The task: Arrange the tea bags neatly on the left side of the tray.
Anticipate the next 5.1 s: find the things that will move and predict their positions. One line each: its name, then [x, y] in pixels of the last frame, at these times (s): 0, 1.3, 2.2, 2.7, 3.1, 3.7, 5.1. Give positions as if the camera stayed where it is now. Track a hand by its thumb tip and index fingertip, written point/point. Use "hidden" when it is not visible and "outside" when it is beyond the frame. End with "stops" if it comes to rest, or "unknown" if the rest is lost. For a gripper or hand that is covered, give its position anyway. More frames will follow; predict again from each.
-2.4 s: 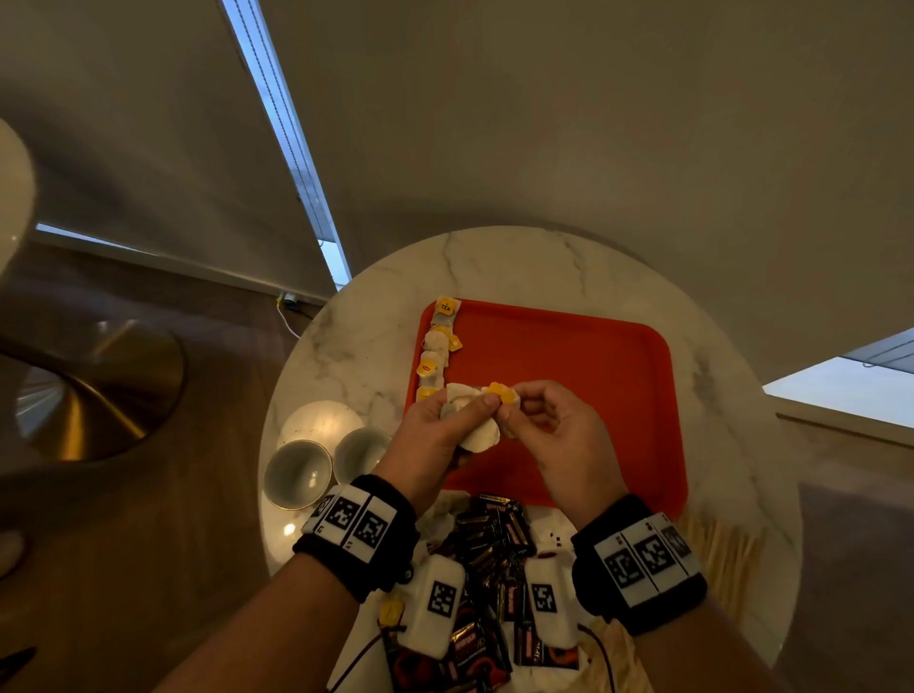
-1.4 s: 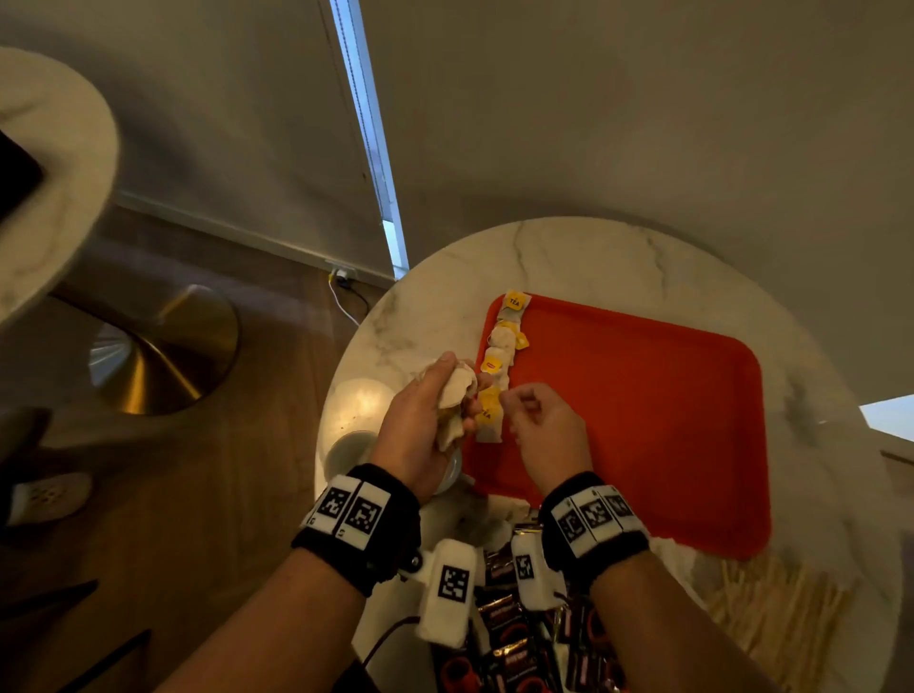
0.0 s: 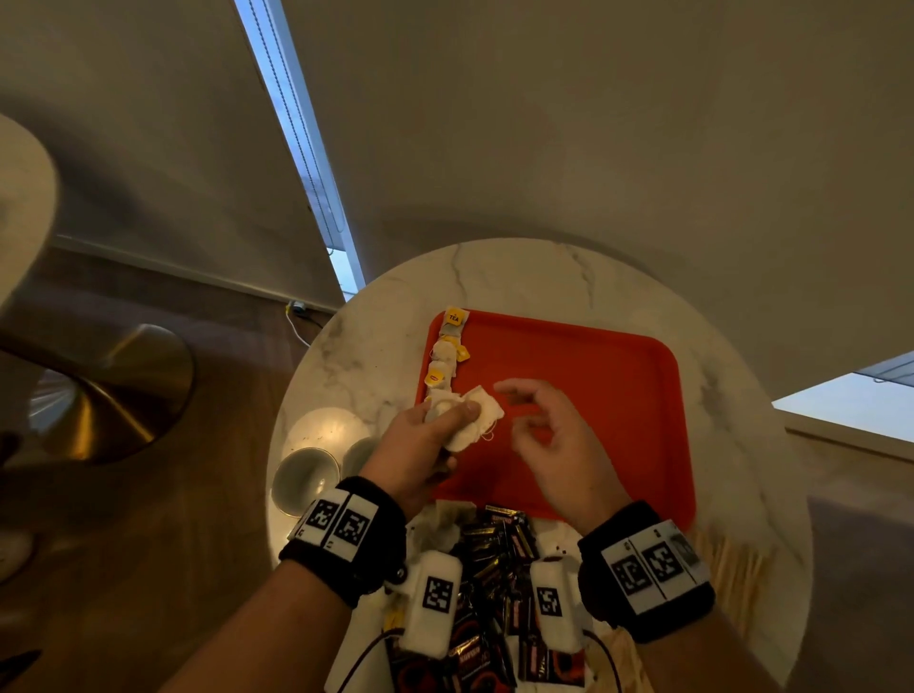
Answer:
bunch of white tea bags: [454, 421] [376, 420] [372, 425] [408, 439] [389, 427] [360, 429] [404, 429]
tea bag with yellow tag: [480, 412] [434, 437] [430, 436] [426, 431] [421, 424] stops
white tea bag: hidden hidden hidden [414, 421] [461, 433] [433, 455] hidden
left hand: [475, 404]/[472, 413] [377, 387]/[390, 400] [370, 393]/[384, 405] [402, 375]/[440, 396] [385, 389]/[404, 411] [352, 387]/[374, 407] [387, 390]/[430, 404]
right hand: [512, 422]/[494, 392] [437, 438]/[439, 447] [437, 437]/[438, 430] [428, 433]/[411, 403] [478, 416]/[466, 410] [433, 447]/[445, 436] [442, 406]/[442, 406]

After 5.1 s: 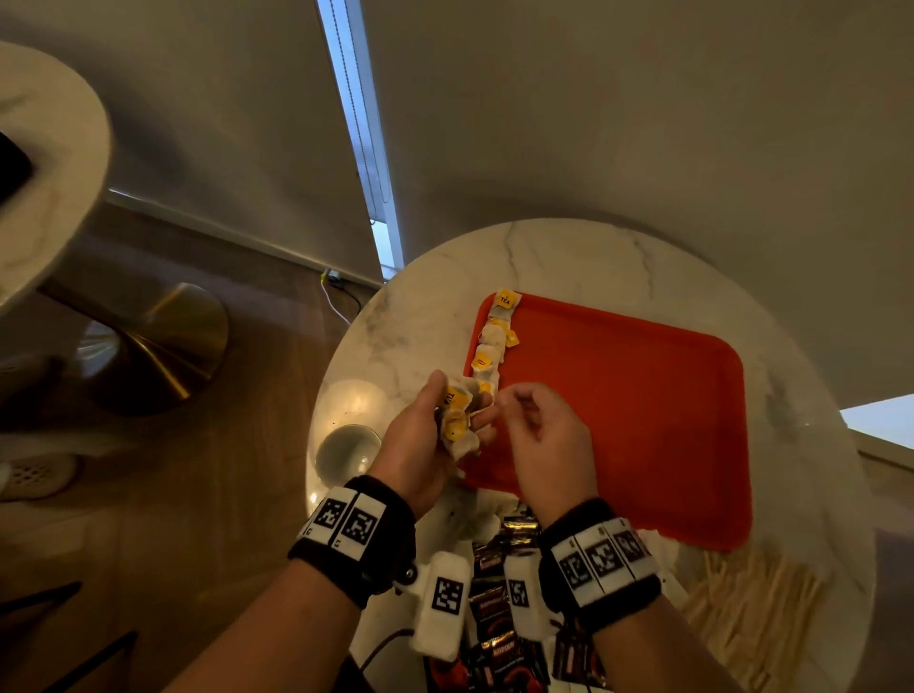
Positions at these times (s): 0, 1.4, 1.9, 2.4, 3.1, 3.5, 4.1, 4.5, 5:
bunch of white tea bags: [458, 416] [480, 435] [427, 412] [458, 424] [486, 449] [486, 469] [468, 412] [477, 370] [486, 371]
tea bag with yellow TEA tag: hidden [527, 403] [474, 440] [478, 450] stops
white tea bag: hidden hidden hidden hidden [524, 426] [531, 427] [532, 360] [527, 348] [529, 318]
left hand: [443, 374]/[486, 391] [487, 396]/[494, 398] [423, 369]/[440, 371] [447, 390]/[481, 394] [524, 437]/[519, 430] [517, 440]/[513, 443] [463, 373]/[474, 377] [480, 340]/[487, 347] [486, 351]/[497, 343]
right hand: [501, 395]/[499, 395] [545, 404]/[548, 392] [482, 446]/[482, 439] [493, 405]/[498, 401] [528, 424]/[532, 409] [548, 419]/[542, 411] [544, 354]/[550, 347] [525, 364]/[516, 358] [522, 353]/[519, 319]

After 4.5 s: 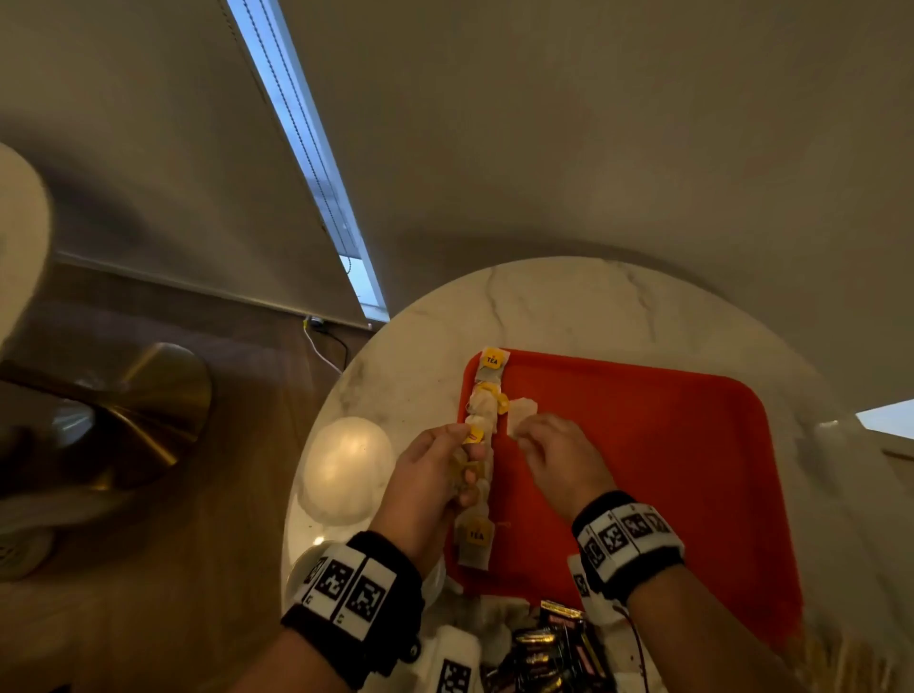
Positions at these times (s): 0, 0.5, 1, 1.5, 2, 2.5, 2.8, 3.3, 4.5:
bunch of white tea bags: [464, 464] [476, 461] [493, 441] [494, 435] [474, 434] [479, 435] hidden hidden hidden
white tea bag: [521, 416] [520, 380] stops
tea bag with yellow tag: hidden hidden [499, 435] [521, 436] [539, 412] [521, 399] [520, 399] [519, 386] [519, 386]
tea bag with yellow tag: hidden hidden hidden hidden hidden hidden [490, 424] [526, 419] [513, 402]
left hand: [464, 430]/[475, 432] [474, 439]/[486, 423] [481, 408]/[501, 400] [513, 431]/[521, 414] [478, 425]/[486, 416] [480, 423]/[482, 424] [479, 412]/[489, 406] [532, 426]/[526, 419] [521, 416]/[525, 413]
right hand: [521, 436]/[511, 428] [517, 422]/[510, 381] [493, 446]/[499, 431] [522, 437]/[531, 427] [549, 407]/[554, 402] [518, 399]/[532, 391] [529, 381]/[533, 386] [539, 412]/[538, 403] [542, 441]/[537, 437]

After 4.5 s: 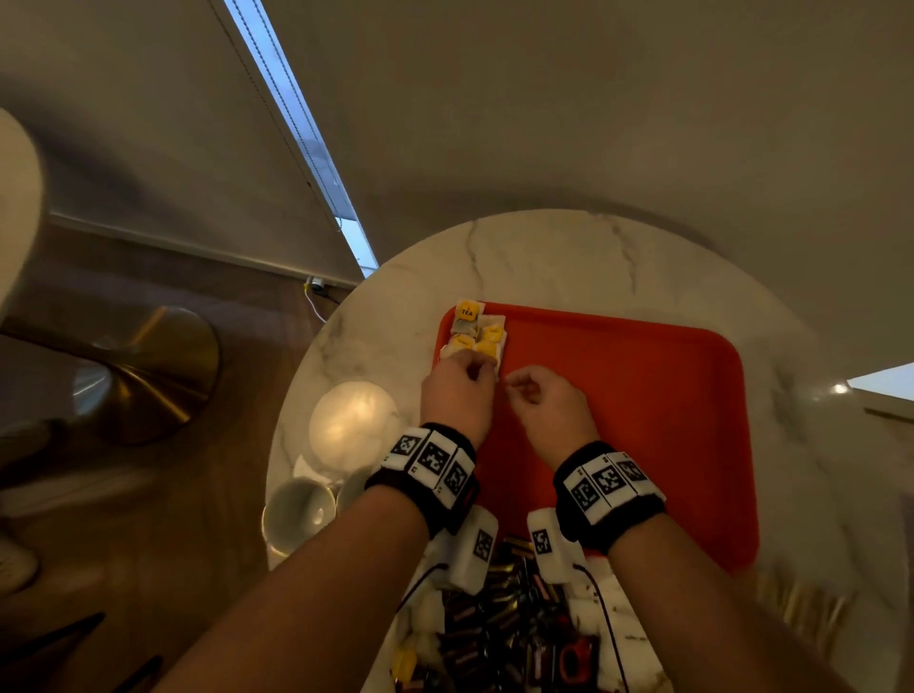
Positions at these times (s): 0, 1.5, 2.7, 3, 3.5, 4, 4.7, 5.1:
small bunch of tea bags: hidden [403, 583] [480, 517] [472, 476] [467, 436] [464, 422] [464, 404] [455, 405]
tea bag with yellow tag: hidden [448, 574] [512, 519] [501, 474] [510, 387] [476, 372] stops
left hand: [487, 363]/[493, 361] [410, 599]/[407, 576] [518, 513]/[517, 494] [491, 449]/[510, 462] [458, 403]/[479, 415] [458, 399]/[472, 401] [457, 387]/[474, 387] [481, 386]/[490, 386]
right hand: [509, 388]/[504, 384] [445, 552]/[442, 549] [515, 484]/[524, 468] [523, 443]/[505, 425] [523, 381]/[520, 377] [493, 370]/[499, 365] [494, 393]/[501, 376] [510, 392]/[493, 385]

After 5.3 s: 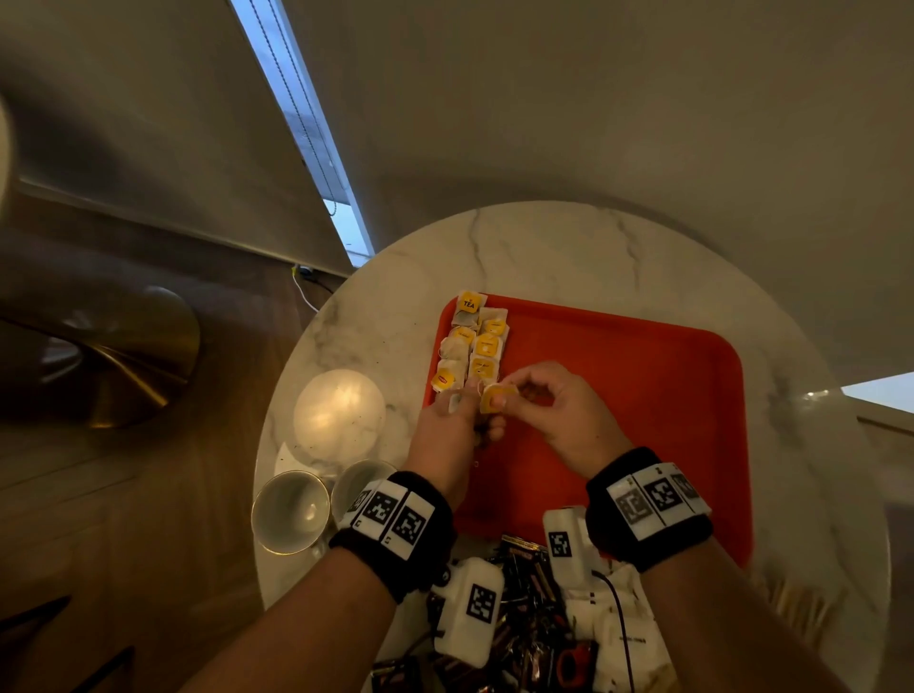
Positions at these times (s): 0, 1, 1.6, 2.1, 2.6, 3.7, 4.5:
small bunch of tea bags: [457, 403] [437, 406] [403, 375] [408, 383] [456, 390] [471, 422] [441, 386]
tea bag with yellow tag: [496, 399] [492, 400] [492, 399] [483, 396] hidden hidden [482, 383]
tea bag with loose string and tag: hidden hidden hidden hidden hidden [510, 428] [467, 412]
left hand: [473, 379]/[497, 393] [454, 402]/[466, 390] [421, 358]/[433, 350] [428, 366]/[441, 359] [445, 355]/[474, 356] [506, 425]/[511, 391] [443, 373]/[443, 368]
right hand: [499, 398]/[499, 390] [502, 393]/[499, 391] [497, 398]/[498, 392] [488, 391]/[497, 386] [474, 411]/[452, 383] [541, 362]/[526, 355] [487, 433]/[471, 422]

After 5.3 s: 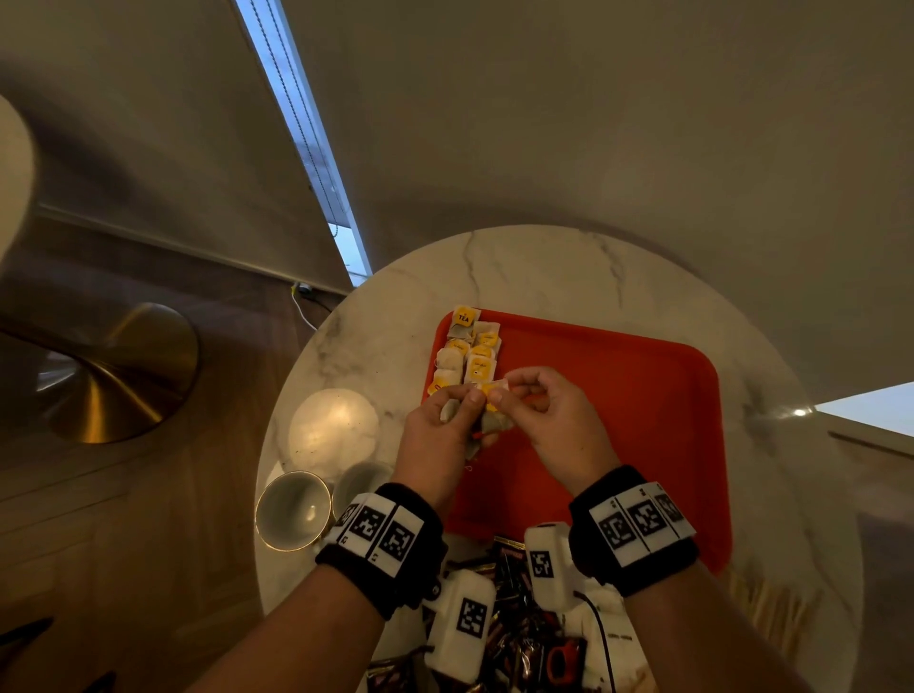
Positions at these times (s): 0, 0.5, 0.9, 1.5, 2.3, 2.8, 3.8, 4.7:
white tea bag: hidden [422, 407] [415, 406] [457, 409] [469, 435] stops
white tea bag: hidden hidden hidden hidden hidden hidden [446, 567] [489, 510]
tea bag with yellow tag: hidden hidden hidden hidden hidden hidden [381, 562] [447, 534]
left hand: [480, 393]/[487, 397] [430, 388]/[448, 390] [433, 396]/[435, 383] [429, 377]/[460, 366] [480, 487]/[494, 502] [422, 561]/[423, 558] [369, 596]/[369, 531] [484, 521]/[483, 520]
right hand: [496, 390]/[503, 379] [488, 415]/[486, 412] [482, 410]/[492, 405] [480, 390]/[471, 399] [478, 435]/[481, 427] [466, 460]/[480, 454] [438, 571]/[452, 559] [505, 507]/[503, 498]

